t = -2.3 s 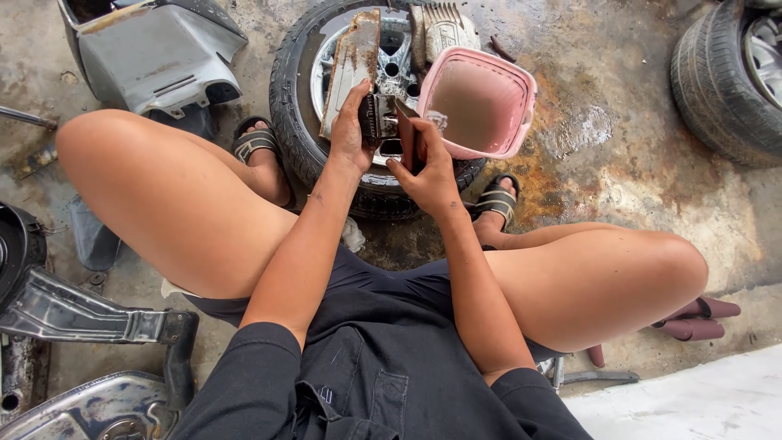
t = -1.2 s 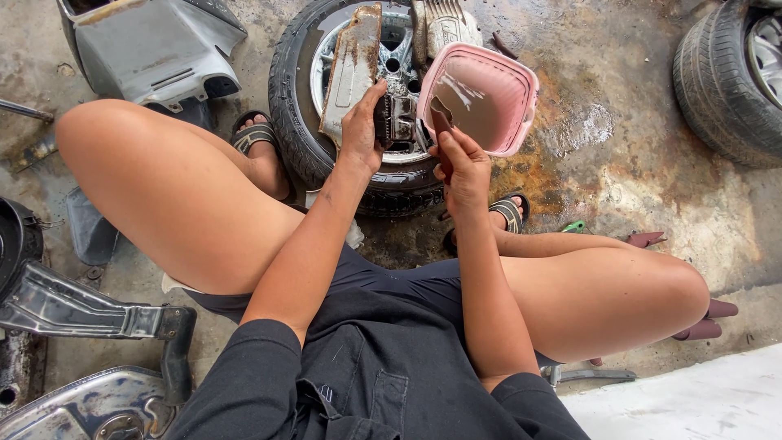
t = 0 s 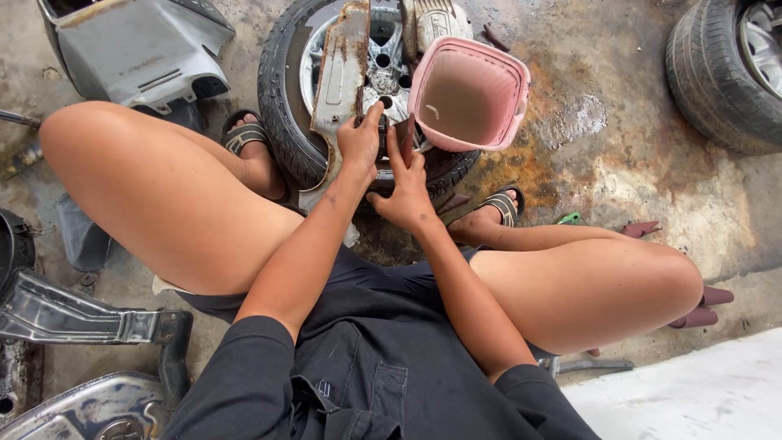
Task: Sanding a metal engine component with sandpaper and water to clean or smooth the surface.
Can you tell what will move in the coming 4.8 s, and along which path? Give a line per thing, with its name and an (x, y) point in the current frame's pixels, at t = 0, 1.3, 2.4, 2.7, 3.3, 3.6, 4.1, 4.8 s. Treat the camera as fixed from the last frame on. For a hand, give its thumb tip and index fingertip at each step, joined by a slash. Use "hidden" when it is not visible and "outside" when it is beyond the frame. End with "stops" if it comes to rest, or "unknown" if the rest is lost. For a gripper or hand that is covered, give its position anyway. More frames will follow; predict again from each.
folded maroon sandpaper piece: (406, 138) (412, 133) (407, 138) (407, 140) (414, 132) (412, 132) (408, 135) (422, 139)
left hand: (379, 102)/(371, 127) (387, 117)/(384, 133) (376, 107)/(360, 117) (376, 110)/(377, 124) (381, 108)/(382, 124) (375, 97)/(377, 114) (377, 91)/(376, 105) (388, 91)/(388, 108)
right hand: (367, 196)/(389, 129) (383, 183)/(393, 122) (379, 193)/(384, 124) (380, 191)/(385, 125) (389, 185)/(390, 119) (388, 188)/(388, 119) (402, 155)/(390, 129) (402, 146)/(440, 126)

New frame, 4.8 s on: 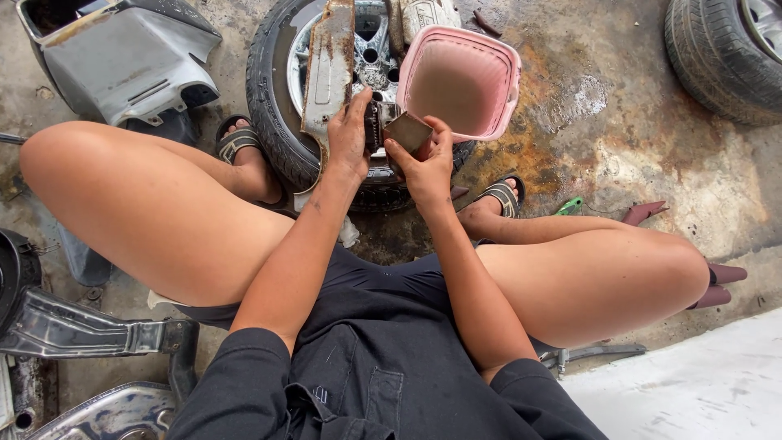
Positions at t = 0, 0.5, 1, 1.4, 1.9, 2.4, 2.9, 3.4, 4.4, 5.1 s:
small black and silver metal engine part: (378, 125) (381, 144) (385, 144) (387, 139) (385, 145) (390, 145) (388, 134) (393, 147) (387, 134) (396, 143)
folded maroon sandpaper piece: (409, 132) (408, 135) (411, 141) (413, 145) (410, 147) (419, 142) (412, 145) (422, 137) (417, 147) (430, 136)
left hand: (370, 86)/(373, 103) (380, 108)/(382, 123) (383, 109)/(382, 126) (381, 111)/(382, 124) (382, 114)/(381, 129) (387, 111)/(385, 123) (382, 101)/(383, 120) (398, 117)/(398, 139) (383, 98)/(378, 130) (397, 110)/(392, 140)
right hand: (388, 141)/(427, 117) (391, 133)/(400, 132) (392, 140)/(401, 137) (391, 146)/(402, 145) (390, 147)/(398, 147) (400, 142)/(404, 141) (391, 146)/(401, 150) (406, 134)/(414, 133) (395, 146)/(403, 144) (411, 135)/(418, 129)

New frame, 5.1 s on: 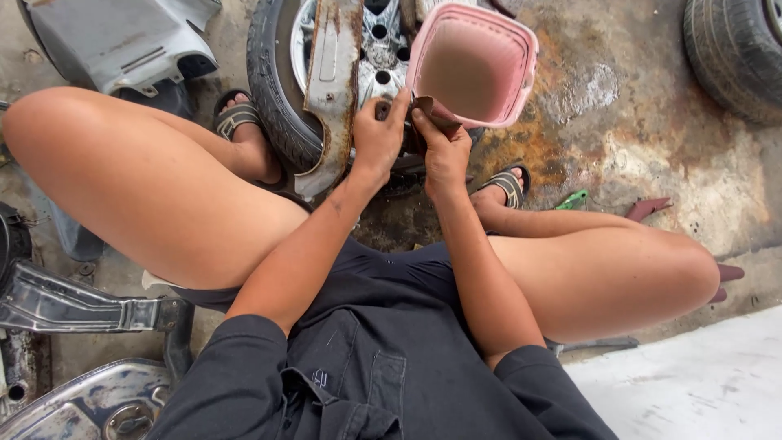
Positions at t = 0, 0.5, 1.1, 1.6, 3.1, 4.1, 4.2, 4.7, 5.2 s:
small black and silver metal engine part: (401, 122) (396, 117) (398, 114) (379, 102) (384, 99) (387, 103) (394, 116) stops
folded maroon sandpaper piece: (436, 116) (431, 120) (436, 111) (417, 140) (420, 126) (421, 124) (432, 115) stops
left hand: (404, 86)/(396, 119) (399, 82)/(390, 109) (399, 75)/(393, 108) (364, 59)/(363, 91) (391, 70)/(386, 89) (388, 69)/(382, 97) (400, 82)/(395, 111) (401, 82)/(394, 107) (400, 80)/(395, 103)
right hand: (416, 115)/(424, 108) (411, 121)/(423, 117) (415, 108)/(425, 108) (393, 144)/(404, 137) (407, 127)/(415, 137) (403, 119)/(417, 137) (410, 107)/(422, 127) (404, 110)/(417, 128) (409, 117)/(420, 131)

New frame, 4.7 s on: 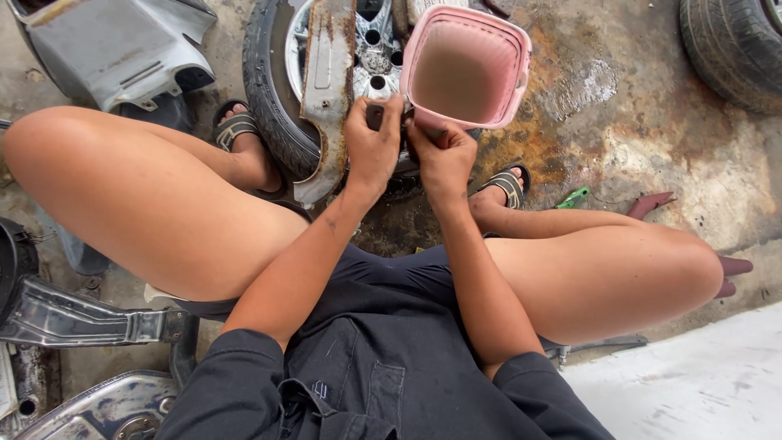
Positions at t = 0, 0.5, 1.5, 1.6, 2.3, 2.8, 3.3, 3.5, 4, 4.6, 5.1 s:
small black and silver metal engine part: (391, 122) (388, 118) (384, 127) (381, 120) (372, 109) (378, 106) (385, 124) (387, 130) (378, 125) stops
folded maroon sandpaper piece: (429, 127) (424, 125) (422, 126) (415, 137) (415, 135) (419, 132) (418, 120) (419, 118) (407, 128) stops
left hand: (394, 90)/(389, 115) (394, 89)/(389, 111) (388, 99)/(382, 120) (375, 92)/(373, 118) (349, 69)/(350, 91) (357, 68)/(355, 97) (376, 85)/(375, 107) (379, 100)/(377, 120) (372, 93)/(376, 109) (364, 84)/(370, 104) (368, 83)/(372, 103)
right hand: (399, 118)/(413, 135) (405, 124)/(416, 137) (396, 124)/(404, 131) (388, 135)/(396, 138) (390, 133)/(399, 145) (399, 132)/(406, 143) (392, 117)/(415, 109) (396, 113)/(416, 107) (389, 129)/(403, 122) stops

